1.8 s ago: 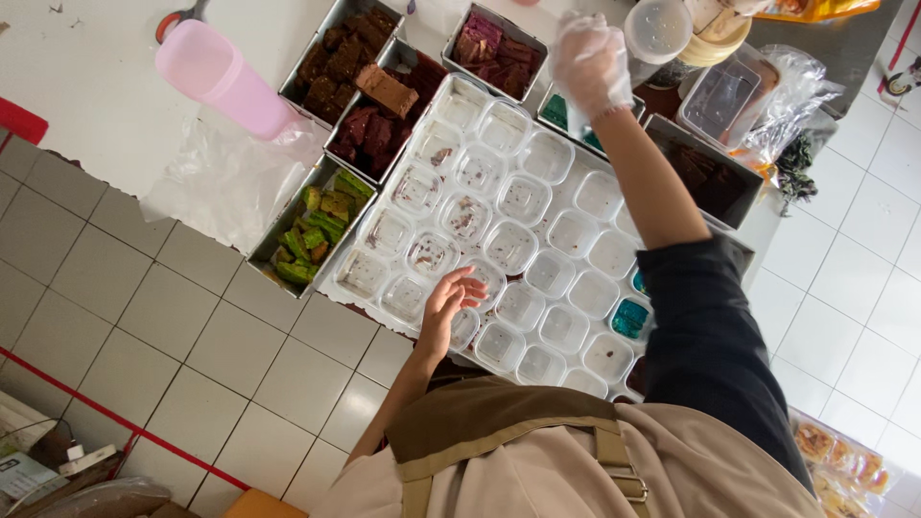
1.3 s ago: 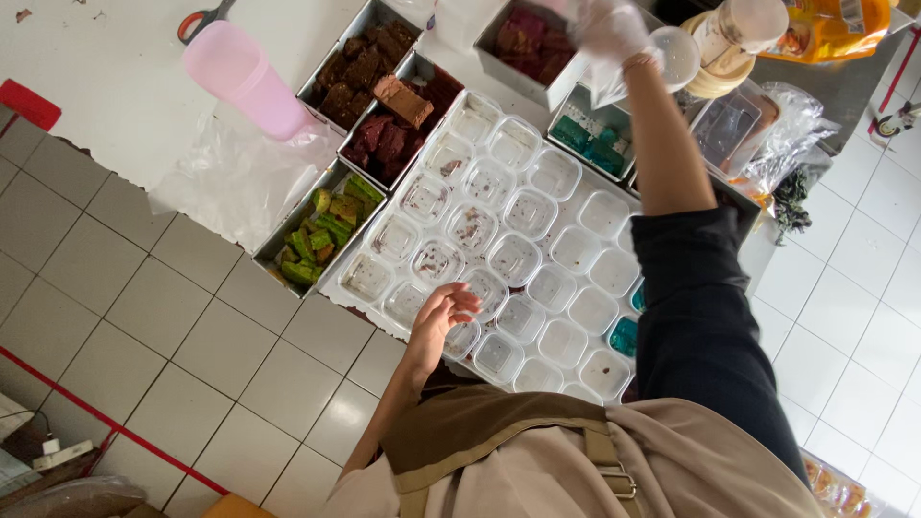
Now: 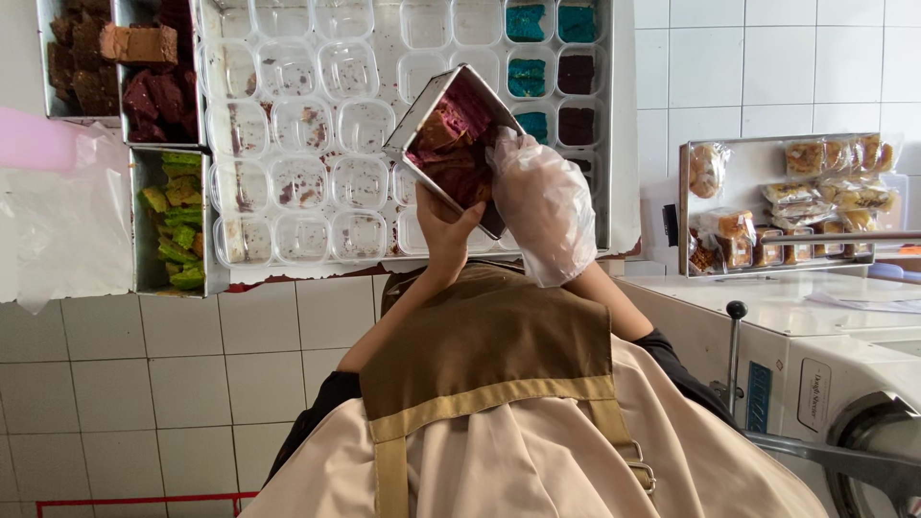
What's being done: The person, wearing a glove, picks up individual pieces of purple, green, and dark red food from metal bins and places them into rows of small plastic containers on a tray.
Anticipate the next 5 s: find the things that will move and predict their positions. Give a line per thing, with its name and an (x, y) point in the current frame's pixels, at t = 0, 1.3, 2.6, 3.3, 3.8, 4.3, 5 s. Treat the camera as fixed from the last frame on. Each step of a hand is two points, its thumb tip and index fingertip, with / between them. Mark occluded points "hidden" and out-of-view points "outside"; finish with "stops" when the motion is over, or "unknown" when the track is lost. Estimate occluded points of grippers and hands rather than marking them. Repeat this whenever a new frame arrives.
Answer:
metal tin of purple cake: (458, 148) (466, 160) (435, 162) (479, 176) (433, 168) stops
purple cake piece: hidden (513, 135) (522, 156) (532, 145) stops
purple and brown cake piece: hidden hidden hidden hidden (534, 163) (516, 181) (517, 178)
left hand: (481, 203)/(447, 166) (453, 197)/(444, 165) (424, 203)/(412, 166) (457, 217)/(457, 188) (420, 202)/(413, 175) stops
right hand: (507, 149)/(514, 126) (506, 147)/(498, 133) (532, 149)/(546, 177) (480, 230)/(470, 214) (539, 155)/(531, 148) (536, 174)/(539, 181) (529, 169)/(538, 173)

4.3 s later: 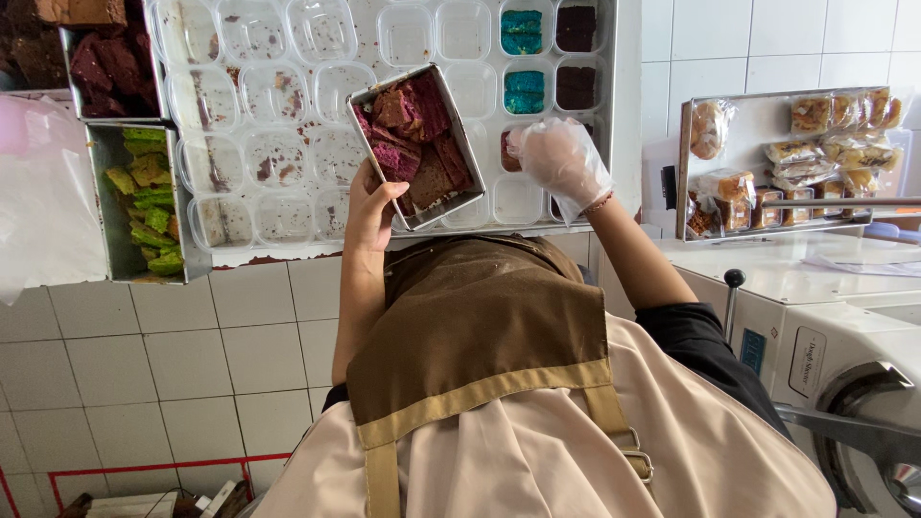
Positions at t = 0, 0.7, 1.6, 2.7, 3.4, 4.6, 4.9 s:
metal tin of purple cake: (416, 145) (423, 146) (453, 150) (462, 149) (378, 130) (444, 155) (456, 155)
small purple cake piece: hidden hidden hidden (467, 150) (502, 194) hidden hidden
left hand: (400, 184)/(396, 153) (407, 185)/(402, 152) (438, 193)/(424, 144) (448, 194)/(439, 153) (368, 178)/(360, 146) (434, 203)/(425, 147) (445, 207)/(435, 153)
right hand: (536, 147)/(538, 155) (528, 142)/(538, 146) (524, 96)/(516, 99) (471, 163)/(486, 146) (524, 191)/(522, 189) (482, 159)/(465, 141) (446, 182)/(440, 153)

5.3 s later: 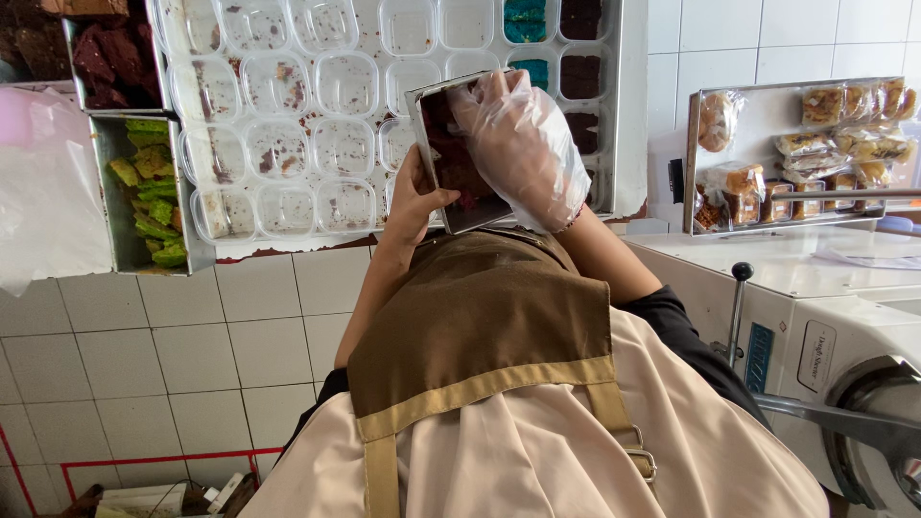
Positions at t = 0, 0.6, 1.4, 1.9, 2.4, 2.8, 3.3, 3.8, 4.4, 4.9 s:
metal tin of purple cake: (460, 151) (470, 153) (424, 139) (417, 138) (421, 138) (429, 140) (456, 156) (351, 137) (386, 142) (410, 147)
purple cake slice: (460, 112) (492, 122) (516, 181) (506, 181) (515, 182) (527, 181) stops
purple cake strip: hidden hidden hidden hidden hidden hidden (435, 139) (451, 191) (462, 193) (472, 194)
left hand: (453, 196)/(439, 141) (454, 195)/(444, 144) (409, 180)/(401, 142) (403, 180)/(396, 141) (406, 181)/(397, 136) (414, 185)/(403, 137) (440, 199)/(427, 150) (345, 186)/(329, 142) (376, 188)/(362, 140) (399, 192)/(384, 139)
right hand: (475, 104)/(462, 84) (527, 129)/(536, 137) (522, 189)/(512, 178) (520, 187)/(530, 204) (535, 191)/(530, 200) (526, 148)/(533, 168) (447, 145)/(436, 120) (461, 194)/(456, 193) (492, 177)/(504, 195) (518, 155)/(526, 152)

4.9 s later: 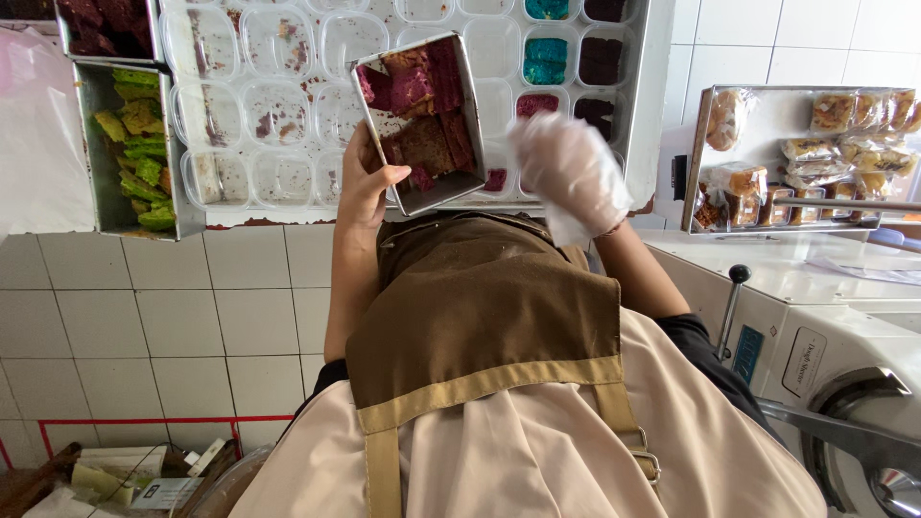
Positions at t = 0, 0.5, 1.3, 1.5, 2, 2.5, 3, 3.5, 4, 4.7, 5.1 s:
metal tin of purple cake: (417, 122) (464, 137) (463, 132) (468, 137) (365, 113) (365, 113) (371, 114) (386, 115) (411, 122) (457, 131) (455, 123)
small purple cake strip: hidden hidden hidden hidden (502, 135) (478, 156) (480, 164) stops
purple cake chunk: hidden hidden hidden hidden (375, 114) (375, 114) (375, 114) (375, 114) (375, 114) (428, 121) (460, 126)
left hand: (403, 169)/(390, 112) (437, 173)/(432, 121) (441, 173)/(430, 112) (443, 177)/(433, 118) (360, 161)/(351, 114) (353, 160)/(343, 111) (357, 161)/(347, 110) (372, 163)/(363, 112) (394, 168)/(385, 112) (436, 178)/(417, 113) (450, 169)/(415, 109)
right hand: (530, 139)/(538, 136) (474, 114)/(462, 94) (462, 116)/(449, 77) (453, 125)/(457, 100) (507, 119)/(517, 119) (470, 155)/(490, 155) (514, 140)/(518, 153) (491, 163)/(492, 152) (500, 100)/(505, 95) (451, 152)/(451, 127) (478, 122)/(479, 104)

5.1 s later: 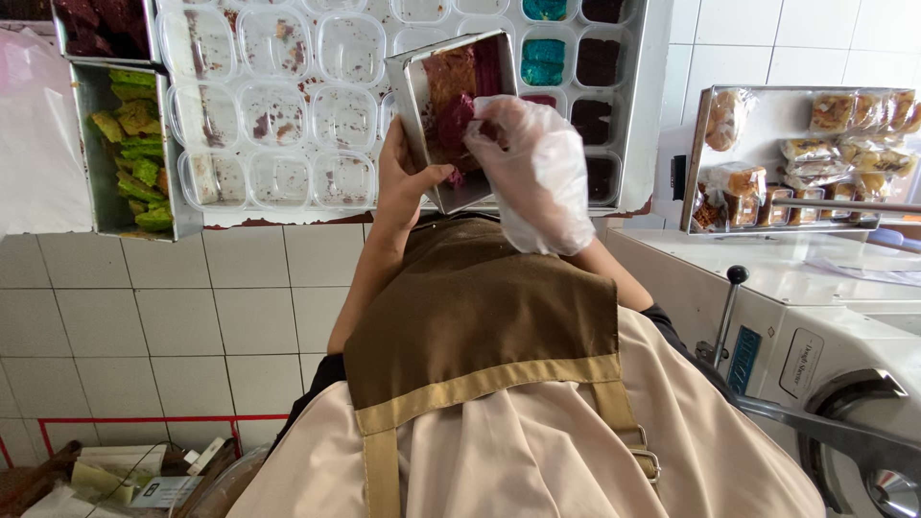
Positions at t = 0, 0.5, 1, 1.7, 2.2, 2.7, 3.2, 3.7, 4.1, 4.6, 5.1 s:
metal tin of purple cake: (453, 122) (461, 123) (339, 97) (349, 107) (346, 109) (343, 110) (323, 117) (308, 117) (296, 121) outside outside
purple cake chunk: (458, 122) (470, 135) (492, 64) (470, 115) (478, 118) stops
left hand: (447, 168)/(414, 108) (465, 170)/(433, 114) (340, 152)/(312, 111) (348, 159)/(329, 115) (342, 161)/(326, 118) (341, 163)/(324, 118) (321, 172)/(304, 131) (308, 175)/(289, 132) (298, 177)/(279, 135) outside outside
right hand: (476, 120)/(477, 103) (457, 134)/(476, 107) (494, 50)/(495, 23) (470, 110)/(485, 114) (501, 127)/(507, 140) (491, 120)/(490, 125) (456, 155)/(460, 148) (384, 178)/(390, 153) (403, 91)/(405, 73) (442, 41)/outside (591, 53)/(575, 14)

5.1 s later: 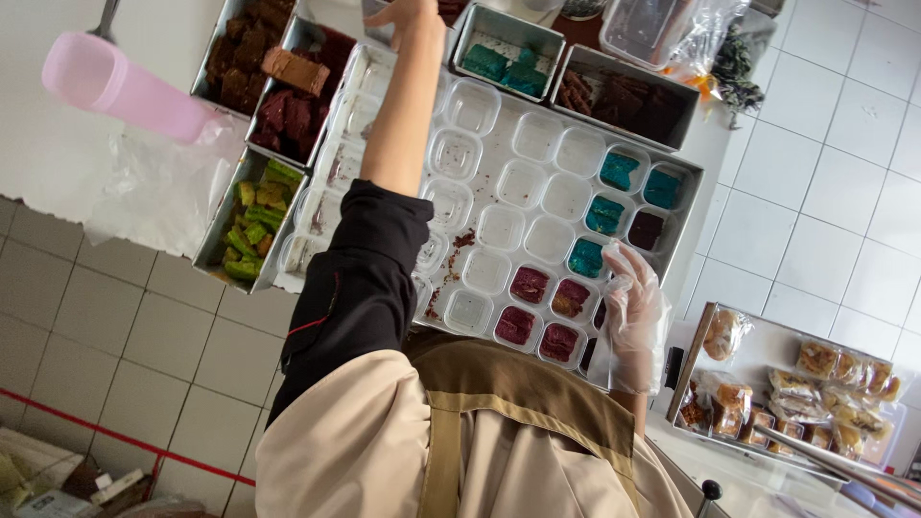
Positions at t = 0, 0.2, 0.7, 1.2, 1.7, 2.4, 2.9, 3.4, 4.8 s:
metal tin of purple cake: (410, 11) (395, 31) hidden hidden hidden hidden hidden hidden hidden
metal tin of green cake: (252, 219) (252, 219) (252, 219) (238, 219) (232, 242) (215, 294) (463, 254) (469, 242) (433, 231)
left hand: outside (446, 6)/(412, 1) (211, 260)/(197, 281) (205, 251)/(214, 274) (202, 282)/(214, 279) (183, 356)/(172, 322) (406, 266)/(396, 254) (415, 249)/(407, 238) (365, 251)/(362, 231)
right hand: (610, 287)/(604, 256) (595, 278)/(592, 247) (568, 261)/(568, 238) (542, 271)/(539, 250) (543, 273)/(539, 252) (531, 262)/(525, 249) (436, 268)/(468, 247) (531, 248)/(538, 228) (535, 239)/(532, 246)

